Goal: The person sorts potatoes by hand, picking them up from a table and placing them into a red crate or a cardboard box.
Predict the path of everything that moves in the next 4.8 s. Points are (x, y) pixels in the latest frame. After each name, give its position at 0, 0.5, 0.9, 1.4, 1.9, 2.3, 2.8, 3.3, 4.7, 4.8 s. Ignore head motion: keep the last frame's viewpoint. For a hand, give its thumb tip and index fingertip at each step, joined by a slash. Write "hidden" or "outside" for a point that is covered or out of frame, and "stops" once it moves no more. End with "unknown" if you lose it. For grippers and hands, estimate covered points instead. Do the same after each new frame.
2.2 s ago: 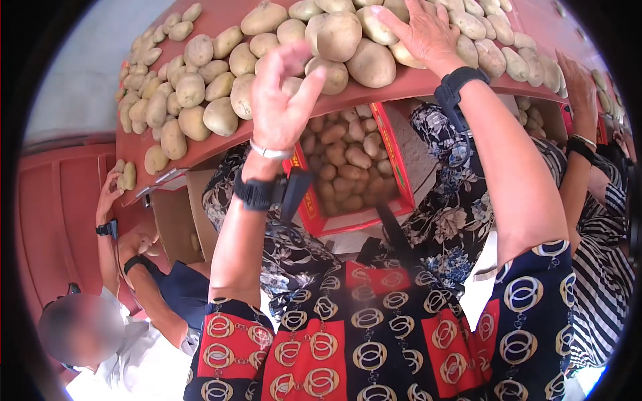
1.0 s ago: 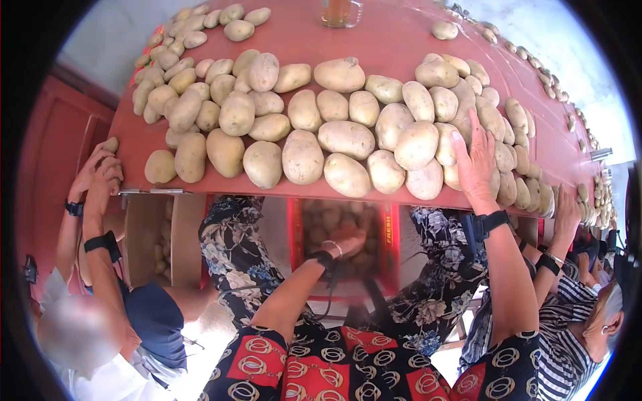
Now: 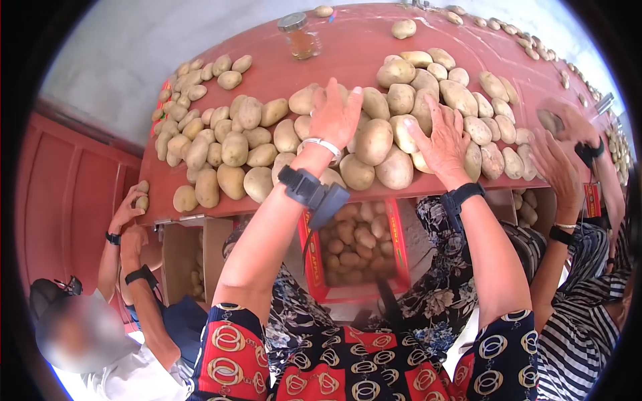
large pale oval potato: hidden hidden hidden hidden hidden hidden hidden hidden (325, 167) (327, 146)
left hand: (354, 91)/(330, 78) (344, 105)/(330, 89) (339, 102)/(325, 87) (354, 97)/(338, 80) (336, 89)/(321, 94) (328, 96)/(317, 87) (323, 108)/(307, 88) (366, 242)/(368, 231) (305, 145)/(307, 134) (306, 119)/(308, 112)

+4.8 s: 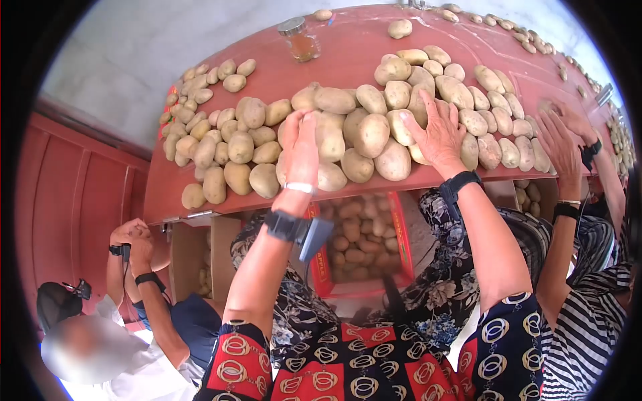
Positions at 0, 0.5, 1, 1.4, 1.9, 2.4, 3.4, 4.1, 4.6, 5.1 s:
large pale oval potato: (327, 140) (337, 129) stops
smooth pale oval potato: hidden hidden hidden hidden hidden (374, 231) (332, 158) stops
left hand: (306, 115)/(308, 109) (323, 109)/(322, 102) (351, 225)/(355, 221) (359, 257)/(358, 253) (358, 258)/(356, 251) (374, 239)/(377, 203) (345, 174)/(306, 146) (346, 146)/(332, 122) (382, 231)/(389, 217) (383, 234)/(387, 223)

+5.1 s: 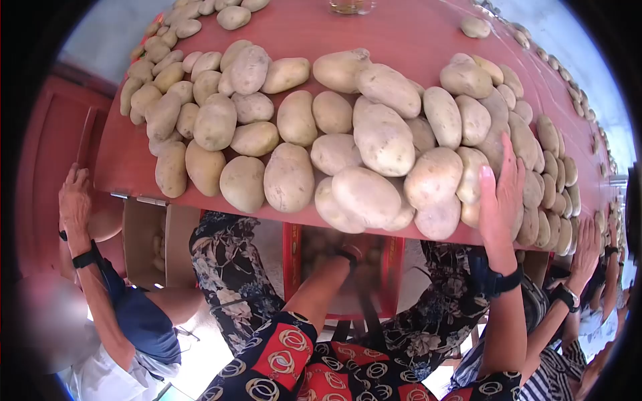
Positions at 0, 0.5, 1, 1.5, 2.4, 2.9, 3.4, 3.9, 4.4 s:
small yellowish potato: hidden hidden (283, 214) (336, 86) stops
speckled pale oval potato: hidden hidden hidden hidden hidden hidden hidden (370, 262) (285, 186)
left hand: (368, 241)/(374, 229) (361, 256)/(363, 239) (294, 251)/(260, 168) (340, 91)/(321, 63) (294, 118)/(296, 93) (329, 219)/(328, 208) (342, 220)/(339, 206) (370, 284)/(379, 253) (293, 194)/(280, 134)

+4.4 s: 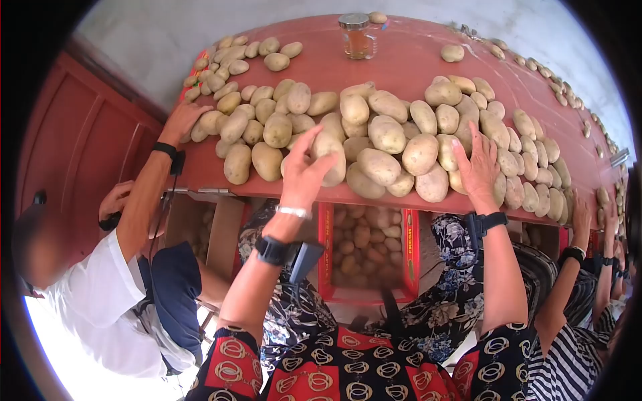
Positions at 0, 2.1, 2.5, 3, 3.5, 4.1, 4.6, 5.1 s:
speckled pale oval potato: (329, 156) (346, 137) stops
pinkish speckled potato: (298, 97) (303, 85) (333, 91) stops
tan oval potato: hidden hidden hidden hidden hidden hidden (388, 254) (276, 94)
left hand: (335, 154)/(326, 127) (314, 92)/(304, 72) (337, 87)/(328, 76) (257, 107)/(269, 100) (344, 223)/(346, 218) (374, 258)/(378, 252) (388, 256)/(389, 244) (283, 100)/(271, 82)

